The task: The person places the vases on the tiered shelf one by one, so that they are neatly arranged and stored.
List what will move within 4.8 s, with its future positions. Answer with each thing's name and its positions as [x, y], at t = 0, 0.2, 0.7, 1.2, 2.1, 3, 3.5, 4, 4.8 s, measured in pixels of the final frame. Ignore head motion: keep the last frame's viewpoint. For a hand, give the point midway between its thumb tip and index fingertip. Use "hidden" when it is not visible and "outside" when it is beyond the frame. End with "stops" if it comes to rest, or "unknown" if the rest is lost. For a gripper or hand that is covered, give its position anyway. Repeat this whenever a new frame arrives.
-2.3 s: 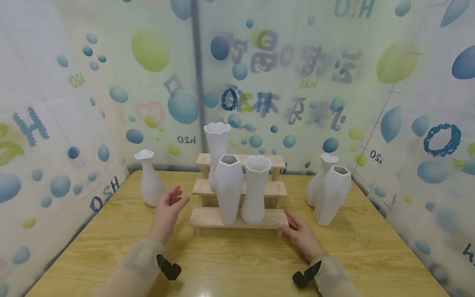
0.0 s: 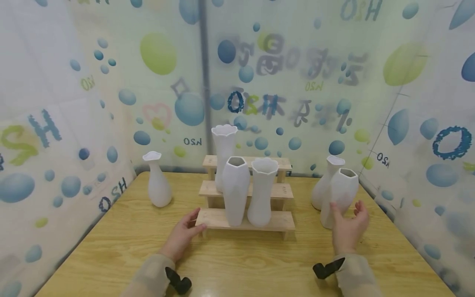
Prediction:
white faceted vase: [340, 197] [341, 197] [340, 197] [340, 197] [335, 199] [336, 192] [331, 183] [322, 171] [301, 161]
right hand: [344, 201] [338, 200] [335, 199] [334, 200] [333, 202] [331, 194] [326, 185] [318, 172] [296, 163]

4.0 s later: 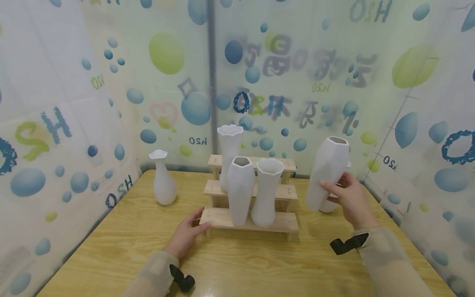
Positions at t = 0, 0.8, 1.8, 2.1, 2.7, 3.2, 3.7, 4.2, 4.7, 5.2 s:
white faceted vase: [327, 173] [306, 162] [290, 162] [286, 161] [282, 157] [279, 156] stops
right hand: [323, 174] [301, 164] [286, 163] [283, 163] [278, 163] [276, 163] [274, 163] stops

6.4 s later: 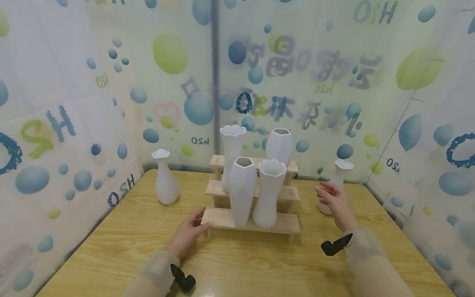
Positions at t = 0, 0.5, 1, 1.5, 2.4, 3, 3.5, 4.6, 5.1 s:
white narrow-necked vase: [335, 185] [335, 185] [335, 185] [334, 188] [334, 187] [337, 182] [337, 170] [320, 138] [308, 134]
right hand: [315, 185] [335, 187] [338, 186] [334, 191] [331, 192] [332, 186] [334, 174] [316, 142] [304, 139]

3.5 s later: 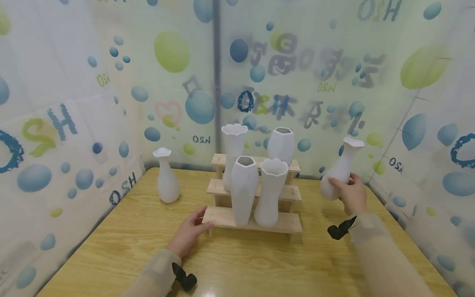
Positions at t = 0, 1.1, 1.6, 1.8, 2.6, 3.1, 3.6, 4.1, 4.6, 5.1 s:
white narrow-necked vase: [340, 170] [322, 137] [310, 133] [305, 133] [297, 132] [294, 131] stops
right hand: [336, 174] [318, 141] [306, 138] [301, 138] [293, 139] [289, 140] [288, 140] [288, 141] [288, 142] [292, 149]

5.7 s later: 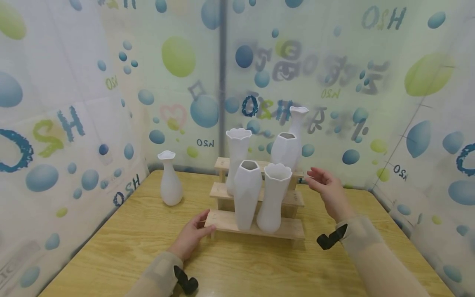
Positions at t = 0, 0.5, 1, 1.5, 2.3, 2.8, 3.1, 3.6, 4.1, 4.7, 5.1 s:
white narrow-necked vase: [171, 180] [171, 180] [171, 180] [171, 180] [171, 180] [169, 179] [170, 180] [170, 179] [169, 180] [168, 175] [175, 165]
left hand: [209, 217] [209, 217] [209, 217] [209, 217] [190, 200] [162, 180] [162, 181] [167, 185] [167, 187] [166, 183] [174, 172]
right hand: [305, 172] [302, 202] [298, 217] [292, 223] stops

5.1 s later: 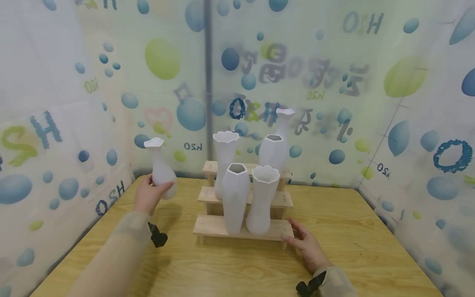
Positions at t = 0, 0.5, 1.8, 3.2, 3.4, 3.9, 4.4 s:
white narrow-necked vase: [162, 170] [171, 155] [191, 137] [208, 137] [210, 137] [211, 137] [214, 135]
left hand: [160, 177] [170, 163] [191, 146] [207, 146] [208, 147] [210, 147] [212, 146]

